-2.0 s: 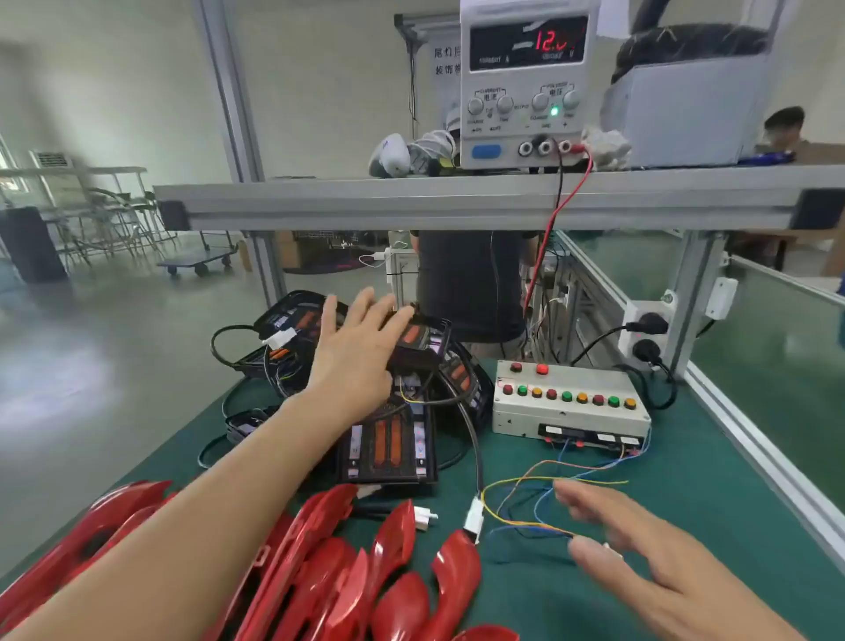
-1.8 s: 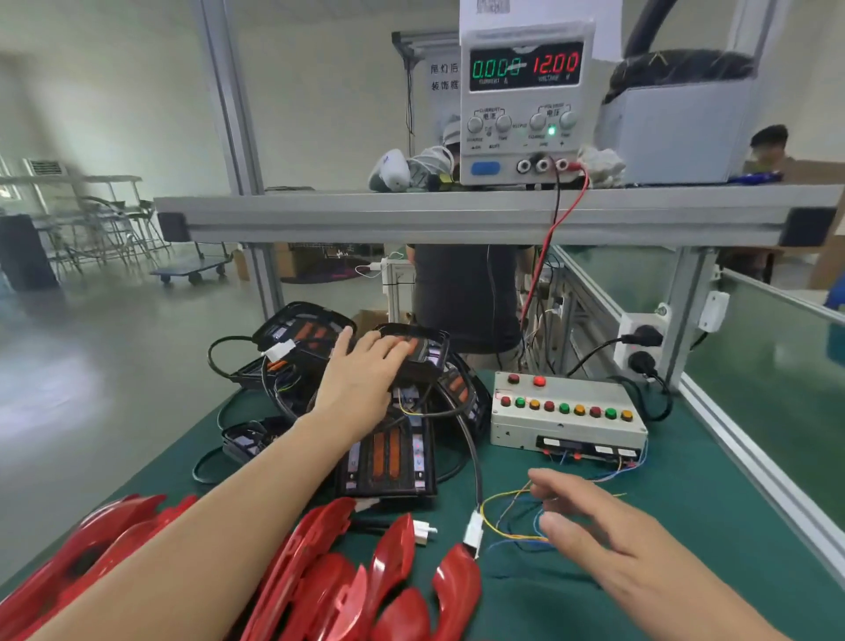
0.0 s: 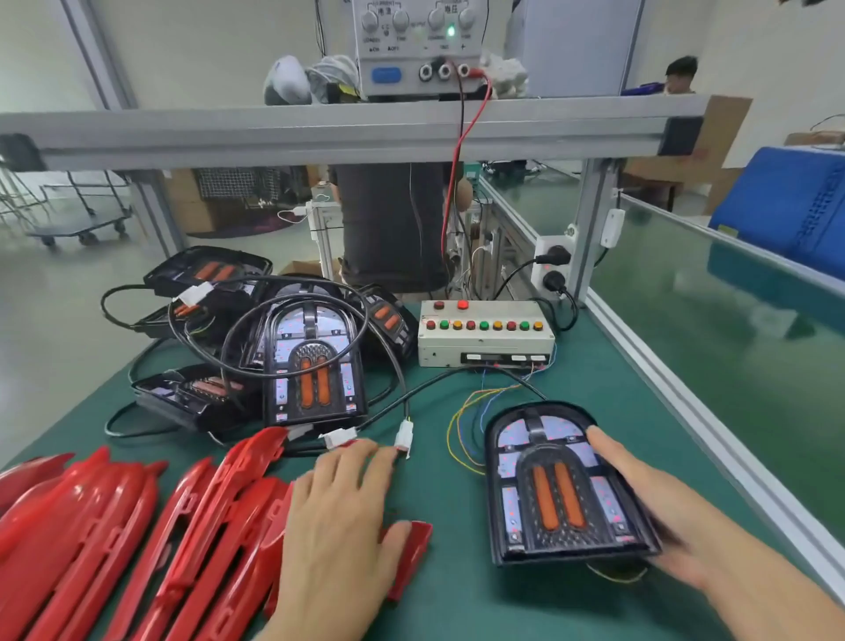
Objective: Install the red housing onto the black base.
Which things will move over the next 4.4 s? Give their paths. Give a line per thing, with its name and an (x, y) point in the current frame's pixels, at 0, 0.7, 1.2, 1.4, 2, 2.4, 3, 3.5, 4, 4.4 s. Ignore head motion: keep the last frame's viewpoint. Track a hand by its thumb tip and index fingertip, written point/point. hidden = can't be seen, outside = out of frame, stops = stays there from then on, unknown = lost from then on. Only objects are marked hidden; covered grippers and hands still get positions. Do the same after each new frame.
black taillight base with cable: (562, 486) (523, 448) (523, 448) (523, 448) (532, 473) (531, 487) (543, 497) (530, 504) (522, 501) (513, 503)
red curved housing piece: hidden (369, 437) (478, 428) (561, 402) (573, 418) (558, 447) (571, 463) (558, 469) (551, 466) (541, 466)
left hand: (414, 551)/(395, 475) (368, 409)/(375, 382) (489, 425)/(487, 370) (484, 377)/(483, 362) (465, 412)/(465, 396) (516, 387)/(511, 390) (527, 399)/(525, 402) (517, 411)/(512, 413) (476, 378)/(463, 379) (255, 410)/(232, 412)
right hand: (566, 467)/(536, 495) (532, 416)/(540, 369) (476, 495)/(479, 459) (589, 418)/(557, 390) (590, 429)/(583, 380) (557, 507)/(575, 459) (560, 514)/(541, 485) (562, 512)/(533, 496) (537, 495)/(529, 503) (552, 493)/(579, 524)

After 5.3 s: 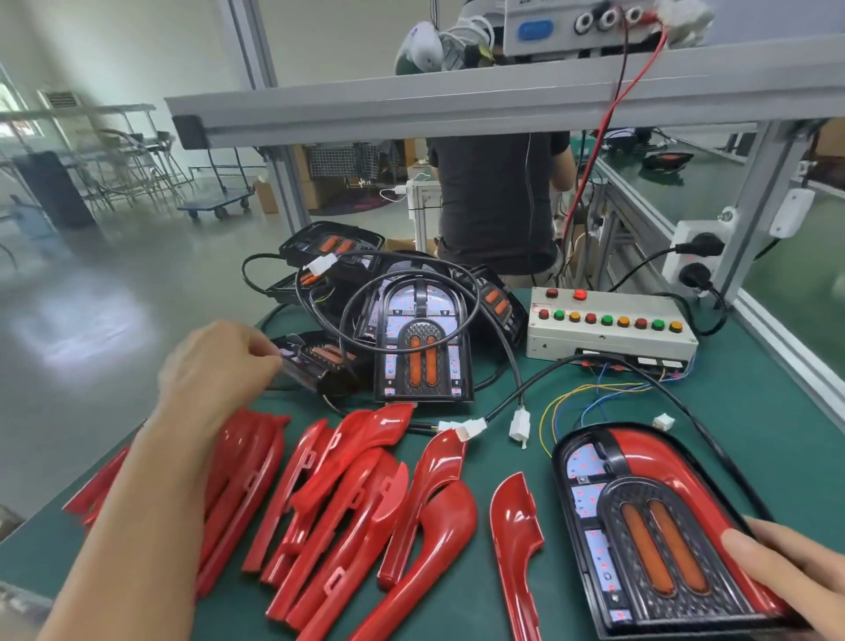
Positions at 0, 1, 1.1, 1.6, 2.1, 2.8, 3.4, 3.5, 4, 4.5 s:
black taillight base with cable: hidden hidden hidden hidden (652, 533) (652, 533) (681, 533) (681, 530) (699, 531) (691, 511)
red curved housing piece: hidden hidden hidden hidden (669, 471) (669, 471) (723, 507) (722, 503) (739, 505) (736, 467)
red curved housing piece: hidden hidden hidden hidden hidden (734, 454) (678, 487) (670, 491) (635, 511) (640, 502)

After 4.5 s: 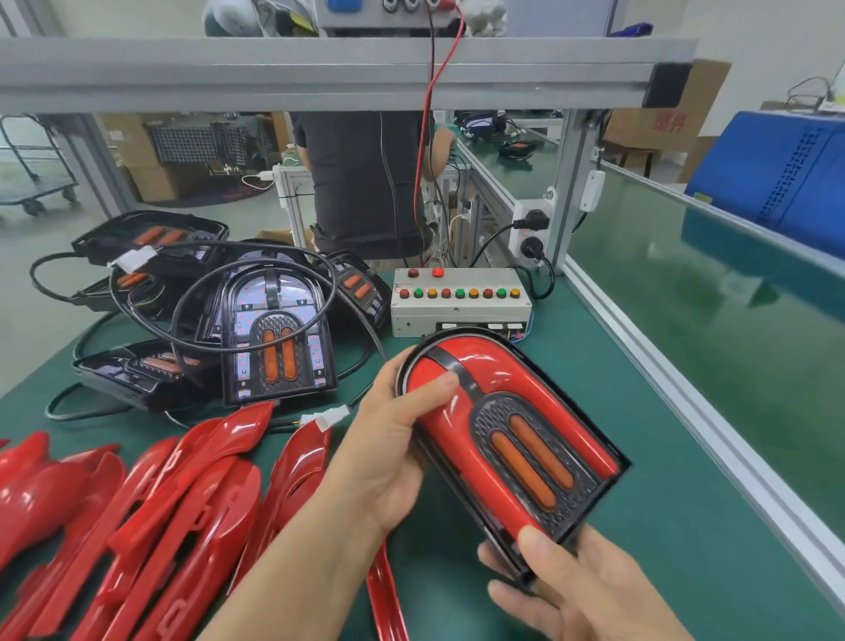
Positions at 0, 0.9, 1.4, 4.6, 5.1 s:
black taillight base with cable: (510, 449) (512, 486) (514, 481) (569, 430) (608, 379)
red curved housing piece: (544, 404) (548, 441) (549, 438) (616, 427) (657, 373)
red curved housing piece: (466, 452) (454, 490) (459, 489) (525, 384) (563, 345)
left hand: (465, 389)/(453, 352) (432, 388)/(447, 392) (441, 401)/(450, 397) (523, 359)/(527, 399) (361, 398)/(373, 386)
right hand: (498, 611)/(485, 515) outside/(459, 605) outside/(460, 582) (664, 354)/(575, 375) unknown

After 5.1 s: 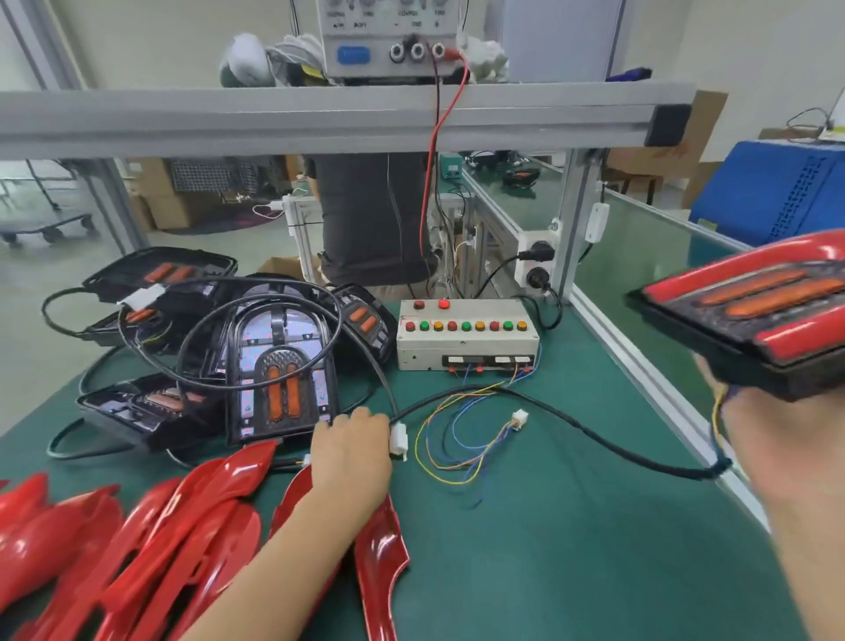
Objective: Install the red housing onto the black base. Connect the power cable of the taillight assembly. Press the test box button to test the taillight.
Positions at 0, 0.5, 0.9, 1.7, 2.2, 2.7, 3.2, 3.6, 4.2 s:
black taillight base with cable: (622, 425) (660, 372) (603, 469) (598, 456) (598, 456) (598, 456) (598, 456) (598, 456) (599, 429)
red curved housing piece: (675, 418) (713, 363) (645, 454) hidden hidden hidden (632, 422) (632, 422) (640, 411)
red curved housing piece: (574, 388) (609, 349) (548, 460) (559, 448) (559, 448) (559, 448) (559, 448) (559, 448) (566, 410)
white test connector with colored wires: (518, 419) (518, 419) (518, 419) (518, 419) (487, 375) (481, 377) (474, 391) (475, 418) (495, 398)
left hand: (366, 437)/(378, 423) (362, 404)/(384, 384) (431, 385)/(448, 360) (495, 364)/(501, 372) (468, 381)/(487, 371) (468, 383)/(476, 387) (462, 397)/(471, 396) (470, 430)/(480, 412) (407, 344)/(405, 322)

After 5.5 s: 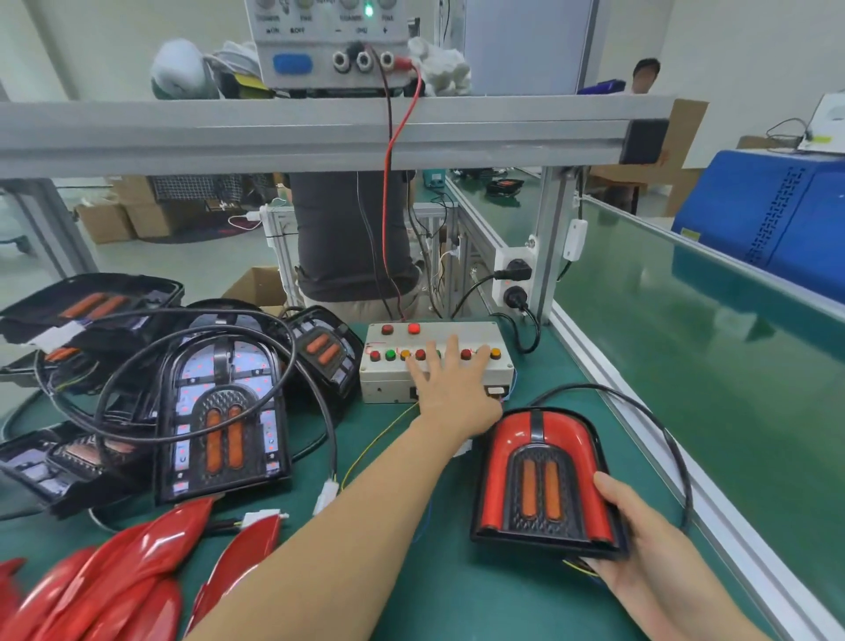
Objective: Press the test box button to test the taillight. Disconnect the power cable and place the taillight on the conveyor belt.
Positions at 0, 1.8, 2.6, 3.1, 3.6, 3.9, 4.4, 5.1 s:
red curved housing piece: (586, 469) (594, 477) (591, 475) (585, 472) (578, 478) (582, 448) stops
white test connector with colored wires: (461, 448) (461, 448) (461, 448) (461, 448) (447, 451) (443, 426) (445, 422) (439, 430)
left hand: (487, 404)/(484, 343) (506, 380)/(480, 348) (509, 377)/(482, 355) (490, 362)/(478, 354) (460, 458)/(443, 447) (442, 422)/(436, 417) (446, 421)/(431, 424) (425, 424)/(420, 425)
right hand: (590, 481)/(546, 477) (594, 476)/(555, 472) (590, 472)/(552, 468) (591, 468)/(546, 471) (582, 458)/(551, 470) (530, 419)/(530, 388) (435, 419)/(452, 430) (461, 422)/(471, 428)

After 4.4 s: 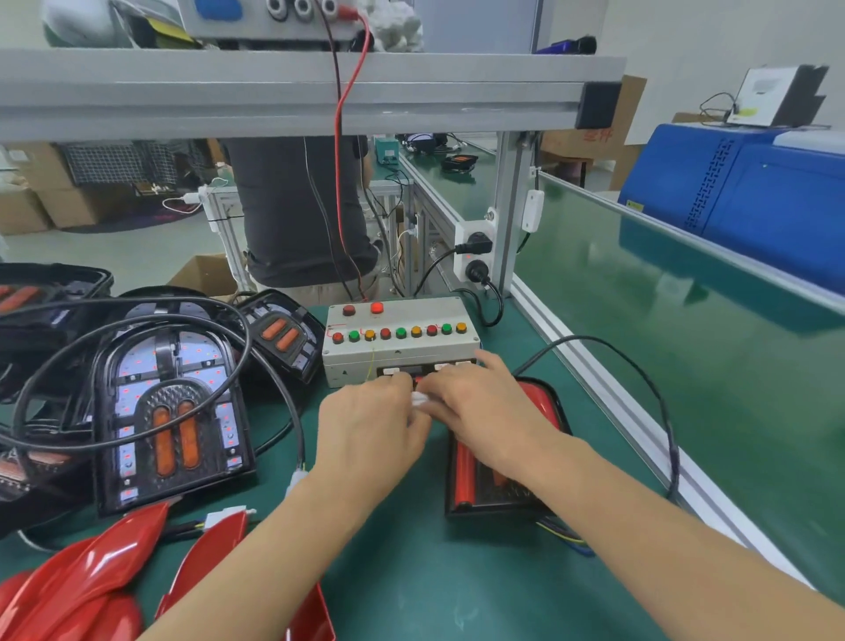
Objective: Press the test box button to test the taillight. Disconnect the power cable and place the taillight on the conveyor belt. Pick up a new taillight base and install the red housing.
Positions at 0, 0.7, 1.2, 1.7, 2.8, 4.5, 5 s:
red curved housing piece: (541, 407) (541, 407) (541, 407) (541, 407) (584, 451) hidden hidden
red curved housing piece: (463, 465) (463, 465) (463, 465) (463, 465) (486, 412) hidden hidden
white test connector with colored wires: (416, 398) (408, 408) hidden hidden hidden (455, 445) (455, 445)
left hand: (416, 398)/(401, 402) (395, 403)/(390, 404) (418, 425)/(462, 359) (420, 441)/(464, 376) (486, 458)/(514, 432) unknown
right hand: (405, 396)/(422, 406) (431, 398)/(441, 402) (464, 422)/(434, 411) (622, 394)/(630, 344) (528, 444)/(524, 433) unknown

